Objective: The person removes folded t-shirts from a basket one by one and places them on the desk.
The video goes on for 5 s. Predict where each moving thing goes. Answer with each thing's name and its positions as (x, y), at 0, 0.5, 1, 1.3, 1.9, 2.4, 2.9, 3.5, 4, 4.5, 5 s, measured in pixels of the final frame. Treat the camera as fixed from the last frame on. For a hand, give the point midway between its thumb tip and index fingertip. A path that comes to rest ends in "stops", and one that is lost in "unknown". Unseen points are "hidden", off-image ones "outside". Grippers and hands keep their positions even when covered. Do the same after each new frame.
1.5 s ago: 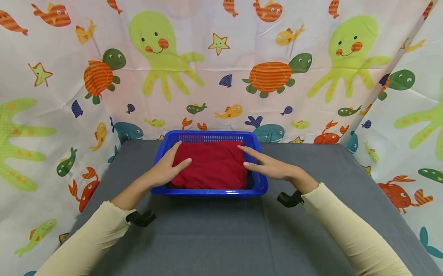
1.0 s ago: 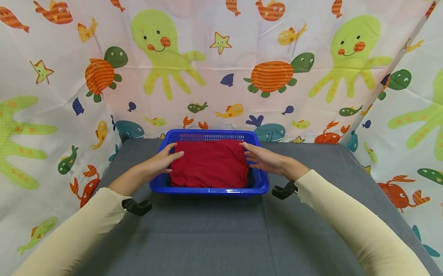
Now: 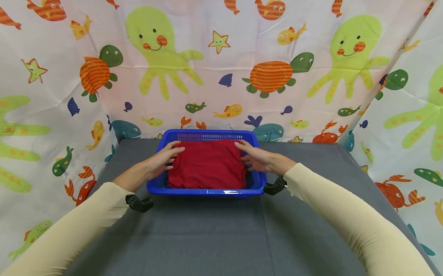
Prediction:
folded red t-shirt: (208, 164) (208, 165) (208, 165) (207, 166) (207, 165) (207, 164) (207, 165) (206, 168) (206, 167) (218, 153) (253, 145)
left hand: (184, 145) (192, 153) (192, 155) (193, 156) (195, 158) (195, 153) (194, 154) (198, 163) (192, 161) (199, 139) (232, 131)
right hand: (239, 142) (235, 146) (233, 151) (230, 156) unknown

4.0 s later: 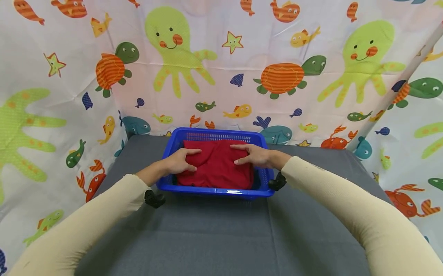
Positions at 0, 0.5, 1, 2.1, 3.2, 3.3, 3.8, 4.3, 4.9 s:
folded red t-shirt: (217, 164) (232, 148) (270, 141) (313, 161) (319, 169) (319, 169) (319, 171) (312, 172) (312, 172)
left hand: (202, 159) (210, 137) (243, 130) (286, 147) (296, 156) (297, 156) (299, 154) (296, 147) (282, 144)
right hand: (234, 154) (251, 132) (284, 125) (320, 144) (323, 154) (323, 154) (325, 151) (334, 144) (316, 139)

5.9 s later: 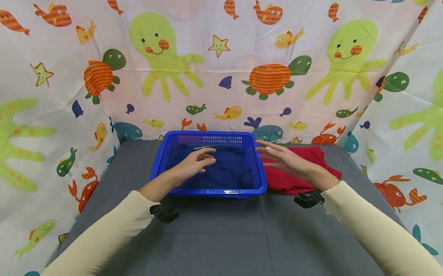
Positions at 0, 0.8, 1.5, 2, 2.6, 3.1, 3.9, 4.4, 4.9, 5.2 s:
left hand: (217, 154) (186, 153) (181, 152) (183, 151) (188, 155) (192, 158) (192, 159) (186, 157) (187, 156) (187, 153)
right hand: (261, 145) (239, 150) (239, 152) (236, 152) (232, 152) (228, 153) (226, 160) (229, 160) unknown

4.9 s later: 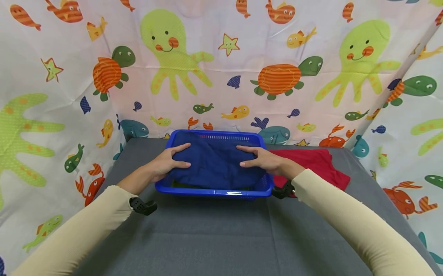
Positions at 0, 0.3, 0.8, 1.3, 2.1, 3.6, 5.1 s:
folded navy blue t-shirt: (215, 162) (215, 156) (222, 152) (244, 162) (277, 167) (337, 184) (363, 213)
left hand: (193, 153) (193, 150) (196, 147) (211, 154) (242, 158) (300, 180) (324, 210)

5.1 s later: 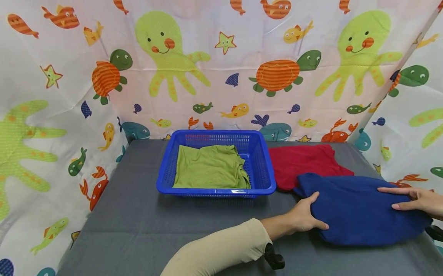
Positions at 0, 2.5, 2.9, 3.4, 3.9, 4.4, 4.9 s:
left hand: (324, 208) (295, 207) (285, 207) (260, 189) (223, 165) (204, 152) (197, 150)

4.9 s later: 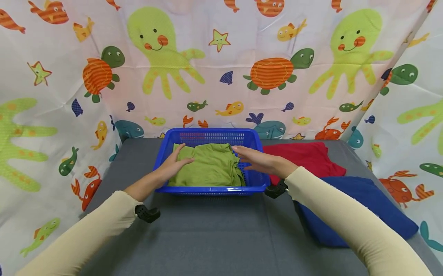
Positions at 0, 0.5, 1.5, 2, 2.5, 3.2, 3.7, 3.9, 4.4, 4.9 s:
left hand: (191, 149) (189, 149) (198, 156) (200, 155) (197, 153) (200, 157) (200, 158) (199, 157) (194, 155) (191, 147)
right hand: (235, 147) (232, 149) (228, 149) (231, 151) (230, 154) (230, 153) (227, 156) (226, 158) (227, 155) (233, 145)

